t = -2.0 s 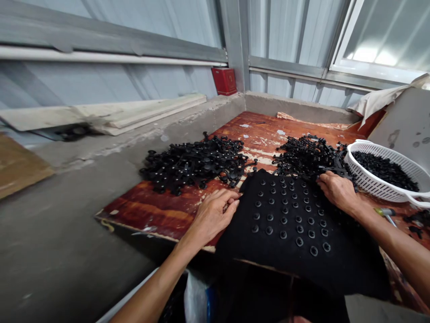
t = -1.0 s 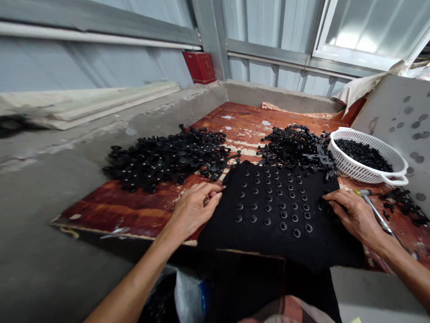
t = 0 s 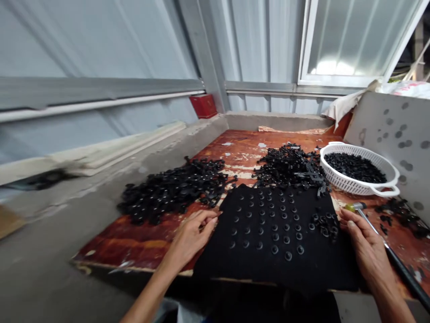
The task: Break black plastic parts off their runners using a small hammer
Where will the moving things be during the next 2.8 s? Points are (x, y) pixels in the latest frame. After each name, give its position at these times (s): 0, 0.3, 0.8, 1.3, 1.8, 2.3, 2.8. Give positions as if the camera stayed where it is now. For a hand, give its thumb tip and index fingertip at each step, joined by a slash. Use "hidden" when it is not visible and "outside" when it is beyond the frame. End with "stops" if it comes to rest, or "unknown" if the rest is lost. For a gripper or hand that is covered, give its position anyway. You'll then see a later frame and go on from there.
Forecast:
right hand: (349, 223)/(342, 214) (339, 226)/(336, 211) (324, 214)/(317, 208) (310, 205)/(305, 205) (306, 206)/(299, 203) (299, 195)/(300, 192) (303, 194)/(301, 191)

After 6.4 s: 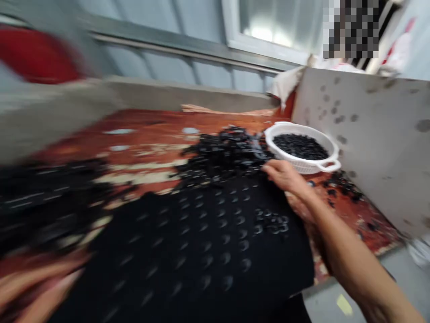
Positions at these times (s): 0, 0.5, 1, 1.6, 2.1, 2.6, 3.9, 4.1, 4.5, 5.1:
right hand: (255, 172)/(260, 175) (267, 175)/(260, 176) (267, 183)/(268, 179) (265, 200)/(264, 203) (260, 179)/(263, 175) (270, 207)/(269, 210) (264, 179)/(267, 174) (261, 182)/(261, 177) (261, 195)/(262, 192) (264, 208)/(261, 207)

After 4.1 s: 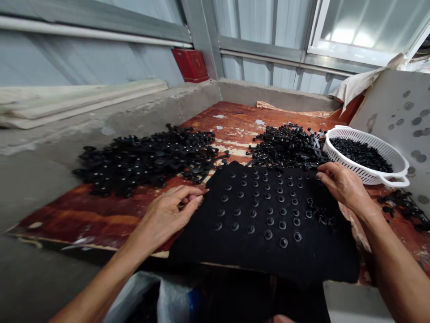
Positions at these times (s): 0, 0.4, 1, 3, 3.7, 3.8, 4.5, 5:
left hand: (202, 198)/(204, 196) (202, 198)/(205, 197) (201, 199)/(205, 196) (216, 194)/(213, 194) (203, 200)/(205, 199) stops
right hand: (317, 178)/(316, 174) (315, 189)/(315, 187) (317, 200)/(313, 199) (326, 206)/(317, 201) (313, 193)/(306, 187) (317, 197)/(312, 189) (314, 193)/(308, 188) (313, 205)/(311, 204)

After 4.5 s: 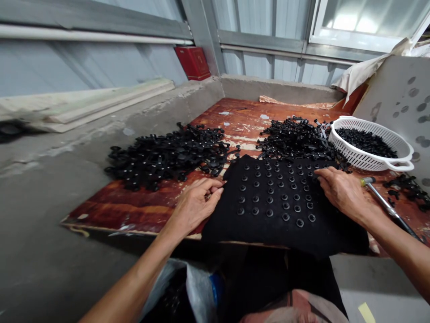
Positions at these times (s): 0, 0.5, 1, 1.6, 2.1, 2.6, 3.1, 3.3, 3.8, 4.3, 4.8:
right hand: (322, 179)/(316, 176) (322, 189)/(320, 189) (333, 185)/(328, 181) (327, 183)/(326, 186) (341, 190)/(336, 192) (338, 193)/(334, 195) (333, 203)/(329, 196) (338, 207)/(331, 204) (323, 209)/(320, 208) (330, 218)/(325, 216) (354, 210)/(347, 203)

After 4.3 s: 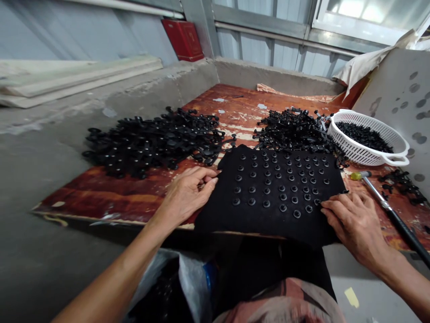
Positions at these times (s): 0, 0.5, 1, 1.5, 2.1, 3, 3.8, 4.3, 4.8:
small round black plastic cap: hidden (340, 195) (331, 188) (327, 190) stops
right hand: (326, 209)/(322, 207) (350, 202)/(344, 195) (334, 190)/(330, 191) (339, 195)/(335, 193) (334, 201)/(330, 203) (338, 172)/(335, 172) (338, 181)/(334, 182) (349, 202)/(347, 196) (336, 182)/(337, 181)

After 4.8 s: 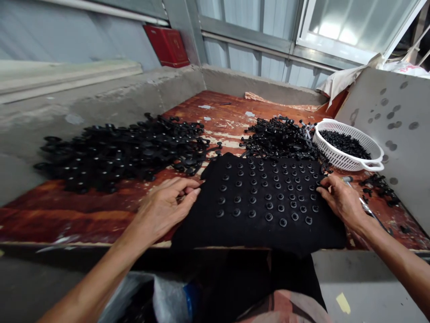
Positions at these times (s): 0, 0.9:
right hand: (321, 188)/(321, 187) (337, 207)/(331, 202)

